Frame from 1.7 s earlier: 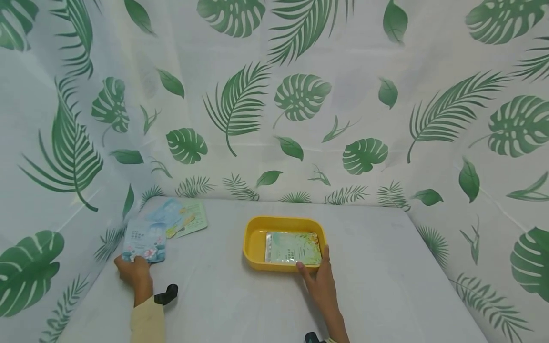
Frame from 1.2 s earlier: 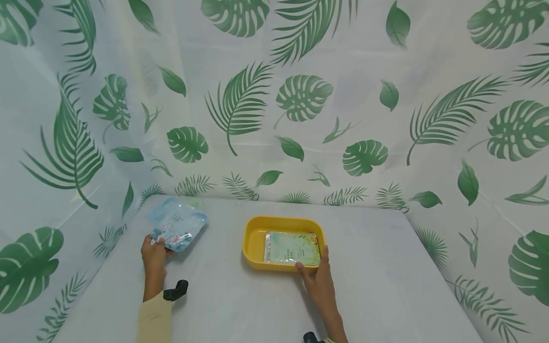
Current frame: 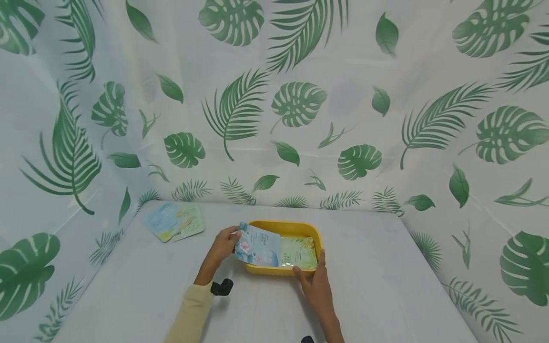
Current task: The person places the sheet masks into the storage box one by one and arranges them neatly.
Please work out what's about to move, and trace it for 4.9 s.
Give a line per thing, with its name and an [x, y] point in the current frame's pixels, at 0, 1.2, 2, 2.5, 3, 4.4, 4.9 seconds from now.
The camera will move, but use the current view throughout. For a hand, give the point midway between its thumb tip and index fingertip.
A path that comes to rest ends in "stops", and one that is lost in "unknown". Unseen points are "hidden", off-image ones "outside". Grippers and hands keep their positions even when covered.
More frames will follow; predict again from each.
blue sheet mask packet with pink flowers: [258, 247] [273, 250] [284, 252] [288, 252] stops
left hand: [250, 229] [265, 238] [278, 245] [281, 247] [283, 248] [253, 239] [252, 241]

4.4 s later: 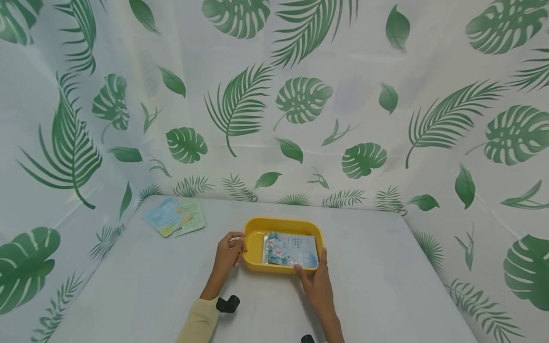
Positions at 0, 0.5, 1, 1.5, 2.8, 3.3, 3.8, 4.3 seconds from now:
left hand: [254, 236] [254, 238] [231, 233] [181, 234] [173, 241] [173, 240] [170, 240] [169, 241]

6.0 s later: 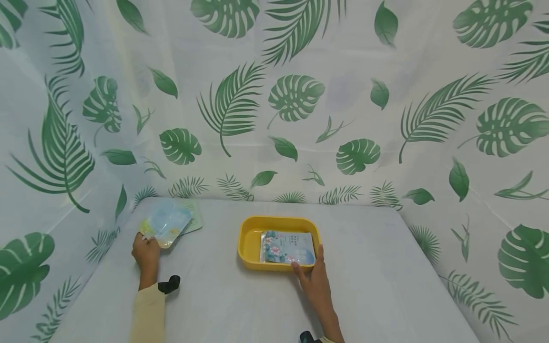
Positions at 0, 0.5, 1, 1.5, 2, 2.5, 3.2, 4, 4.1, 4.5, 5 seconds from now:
light blue and yellow sheet mask packet: [166, 224] [209, 219] [254, 229] [269, 240] [284, 246] [287, 247] stops
left hand: [161, 237] [199, 221] [244, 220] [262, 225] [268, 234] [273, 244] [279, 244] [280, 244] [280, 244] [274, 237] [271, 238]

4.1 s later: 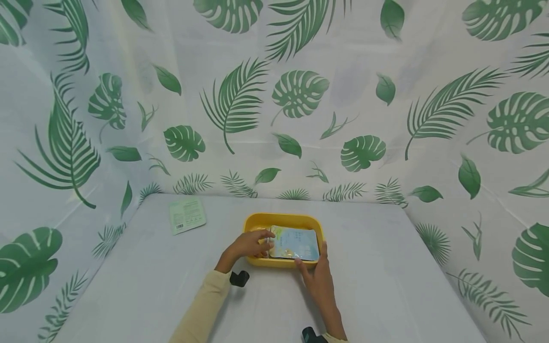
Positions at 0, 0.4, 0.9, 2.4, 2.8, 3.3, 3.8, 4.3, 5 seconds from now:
left hand: [283, 241] [277, 234] [274, 235] [185, 231] [186, 229] [186, 228] [188, 229] [192, 229] [178, 229]

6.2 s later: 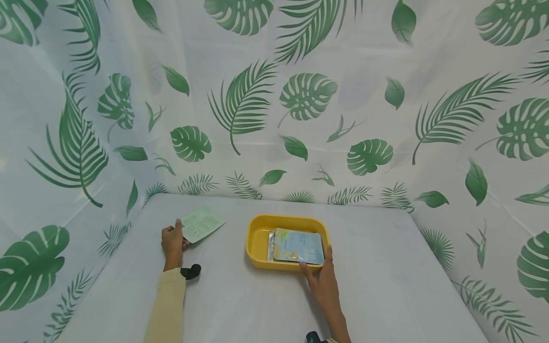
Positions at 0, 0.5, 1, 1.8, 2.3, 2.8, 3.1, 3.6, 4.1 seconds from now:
pale green sheet mask packet with printed text: [201, 225] [198, 223] [200, 221] [243, 218] [271, 234] [283, 243] [291, 247] [294, 247] [298, 246]
left hand: [187, 224] [195, 228] [193, 227] [235, 218] [263, 223] [276, 232] [278, 238] [279, 240] [284, 241]

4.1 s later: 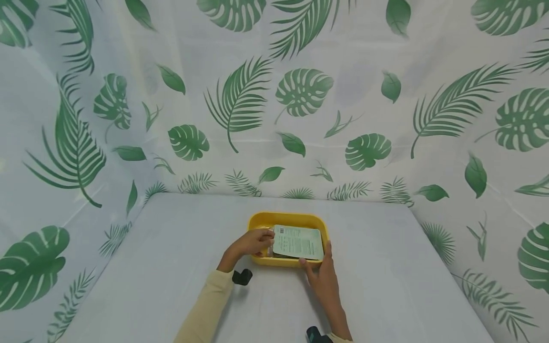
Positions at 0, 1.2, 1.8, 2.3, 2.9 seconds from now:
left hand: [284, 237] [280, 235] [277, 253] [274, 248] unknown

